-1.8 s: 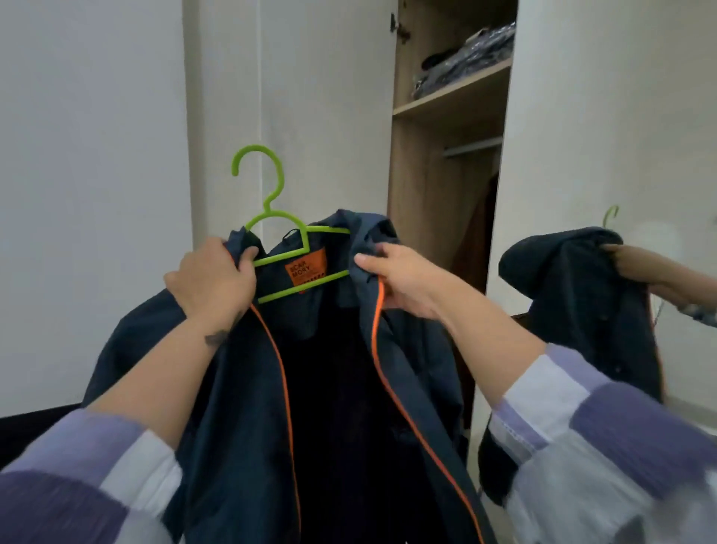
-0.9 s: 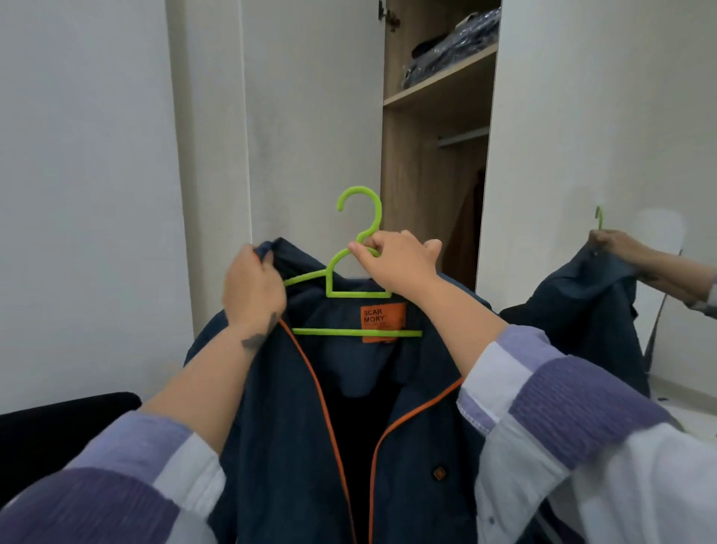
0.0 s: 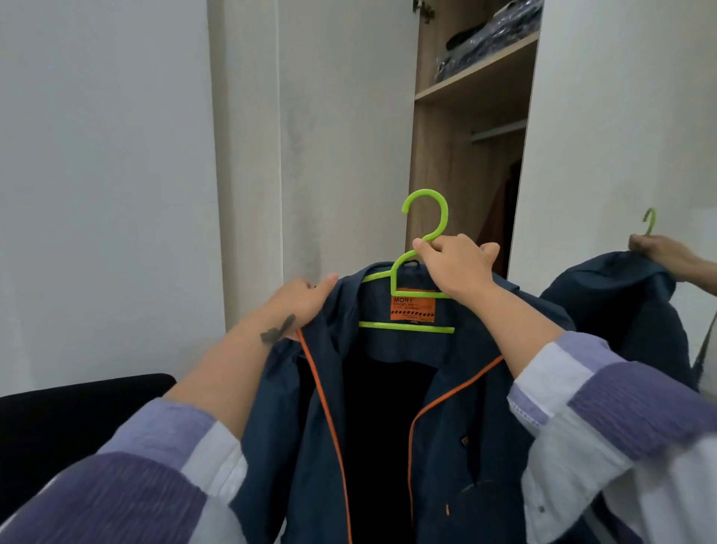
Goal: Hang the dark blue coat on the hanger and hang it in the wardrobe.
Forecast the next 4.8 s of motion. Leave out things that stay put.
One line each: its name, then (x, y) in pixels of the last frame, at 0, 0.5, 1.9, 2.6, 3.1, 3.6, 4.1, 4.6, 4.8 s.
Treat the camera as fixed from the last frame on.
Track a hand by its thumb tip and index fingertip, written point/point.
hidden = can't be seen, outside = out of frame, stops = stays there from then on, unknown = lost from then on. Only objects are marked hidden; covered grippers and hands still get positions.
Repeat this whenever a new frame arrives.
dark blue coat with orange zipper: (387, 421) (420, 420) (444, 339) (444, 284) (426, 265) (446, 245) (469, 214) (487, 217) (483, 221)
green plastic hanger: (414, 267) (452, 267) (443, 231) (449, 196) (428, 181) (450, 173) (488, 140) (506, 146) (504, 144)
left hand: (334, 276)/(323, 308) (358, 286)/(352, 282) (394, 244)/(384, 253) (425, 208)/(422, 201) (438, 194)/(437, 204) (445, 200)/(454, 197) (484, 165)/(480, 165) (497, 174)/(496, 173) (490, 171)/(492, 166)
right hand: (420, 234)/(420, 254) (461, 236)/(466, 271) (491, 250)/(495, 260) (454, 221)/(451, 220) (425, 216)/(420, 213) (489, 172)/(501, 153) (503, 170)/(520, 153) (507, 177)/(530, 155) (507, 177)/(529, 155)

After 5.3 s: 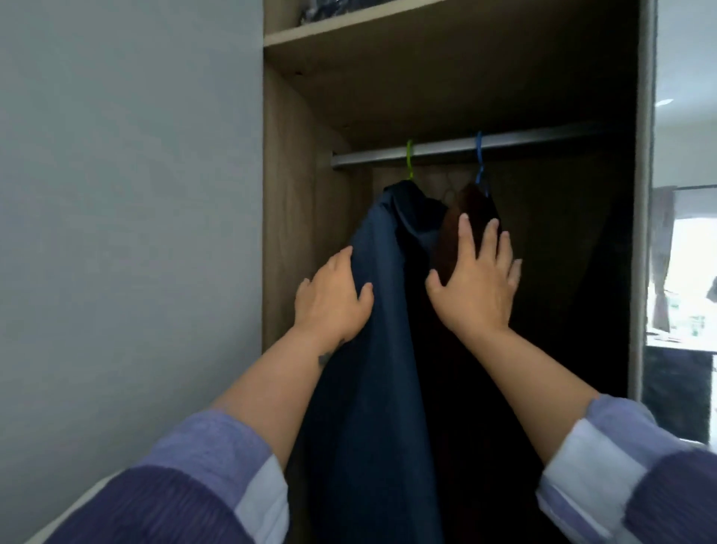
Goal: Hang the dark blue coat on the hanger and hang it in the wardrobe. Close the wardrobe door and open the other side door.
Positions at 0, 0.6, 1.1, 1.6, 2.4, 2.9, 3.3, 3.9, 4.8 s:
white wardrobe door: (129, 269) (129, 269) (86, 458) outside (463, 485) (440, 496) (431, 500) outside outside
left hand: (370, 278)/(347, 240) outside unknown
right hand: (434, 271)/(469, 214) outside/(191, 414) unknown

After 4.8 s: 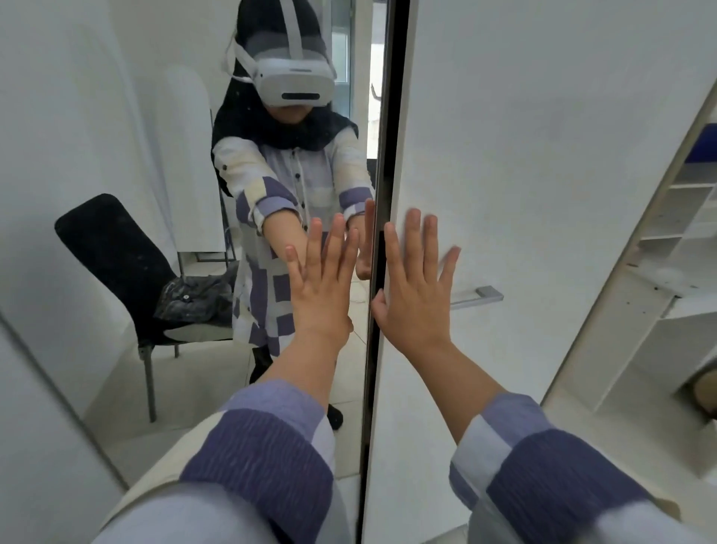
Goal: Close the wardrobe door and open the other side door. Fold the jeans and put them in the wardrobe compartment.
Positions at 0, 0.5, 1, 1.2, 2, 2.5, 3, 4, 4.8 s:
white wardrobe door: (515, 236) (531, 246) outside outside outside outside outside hidden hidden
left hand: (352, 313)/(343, 225) (351, 321)/(340, 227) (620, 408)/(629, 315) outside/(713, 330) outside outside (663, 285)/(684, 229) unknown
right hand: (392, 291)/(392, 218) (430, 331)/(454, 251) (610, 363)/(636, 256) outside outside outside outside unknown

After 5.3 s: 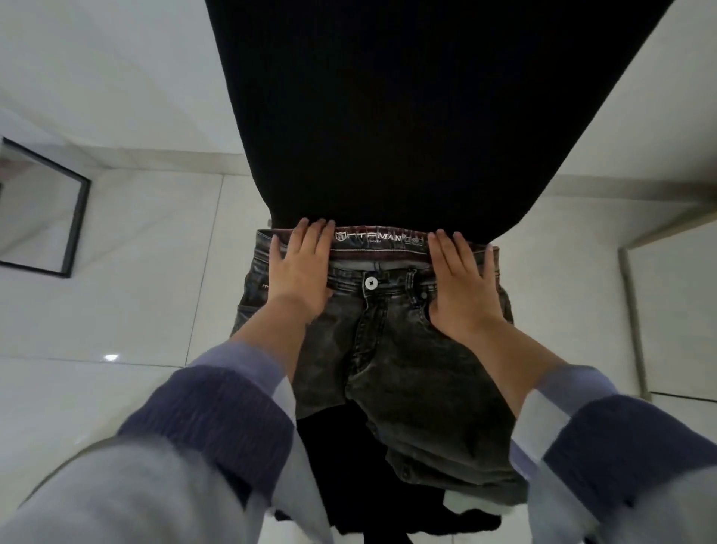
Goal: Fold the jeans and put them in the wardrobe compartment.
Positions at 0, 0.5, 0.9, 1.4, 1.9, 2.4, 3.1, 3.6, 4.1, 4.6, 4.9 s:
dark grey jeans: (375, 331) (374, 351) (344, 442) hidden hidden hidden hidden hidden hidden hidden hidden
left hand: (333, 285)/(327, 215) (284, 273)/(283, 268) (224, 339)/(213, 318) unknown
right hand: (431, 297)/(436, 229) (461, 296)/(454, 218) (544, 341)/(532, 326) unknown

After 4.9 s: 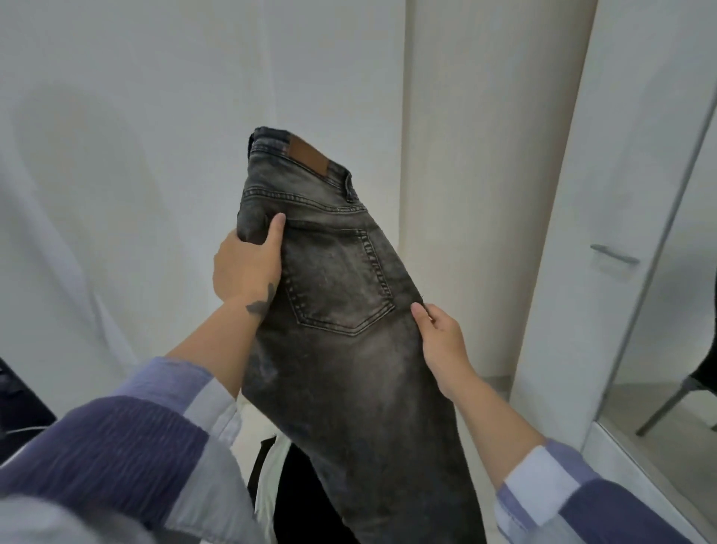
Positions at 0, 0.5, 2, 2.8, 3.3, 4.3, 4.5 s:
dark grey jeans: (347, 348) (351, 327) (275, 392) (307, 440) (308, 426) (319, 410) (322, 427)
left hand: (277, 210)/(252, 230) (260, 258)/(288, 272) (239, 314)/(242, 300) (287, 352)/(251, 347) (296, 349)/(273, 344) (304, 365)/(307, 363) (305, 409)/(309, 399)
right hand: (415, 302)/(400, 308) (393, 225)/(381, 239) (325, 310)/(347, 295) (335, 350)/(336, 323) (353, 341)/(346, 337) (344, 367)/(343, 361) (350, 409)/(346, 392)

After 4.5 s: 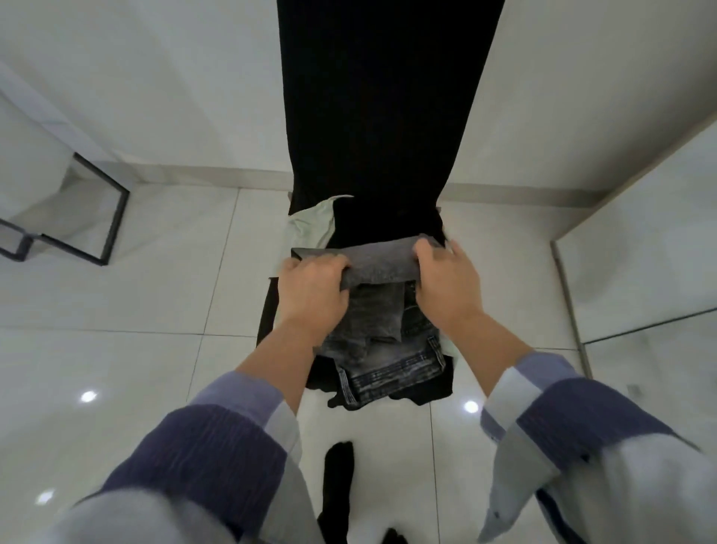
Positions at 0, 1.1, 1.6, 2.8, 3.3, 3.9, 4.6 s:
dark grey jeans: (375, 314) (376, 327) (386, 314) hidden hidden outside outside
left hand: (345, 284)/(351, 262) (359, 355)/(329, 356) (365, 310)/(340, 323) unknown
right hand: (425, 286)/(418, 256) (421, 333)/(433, 334) (435, 302)/(437, 315) unknown

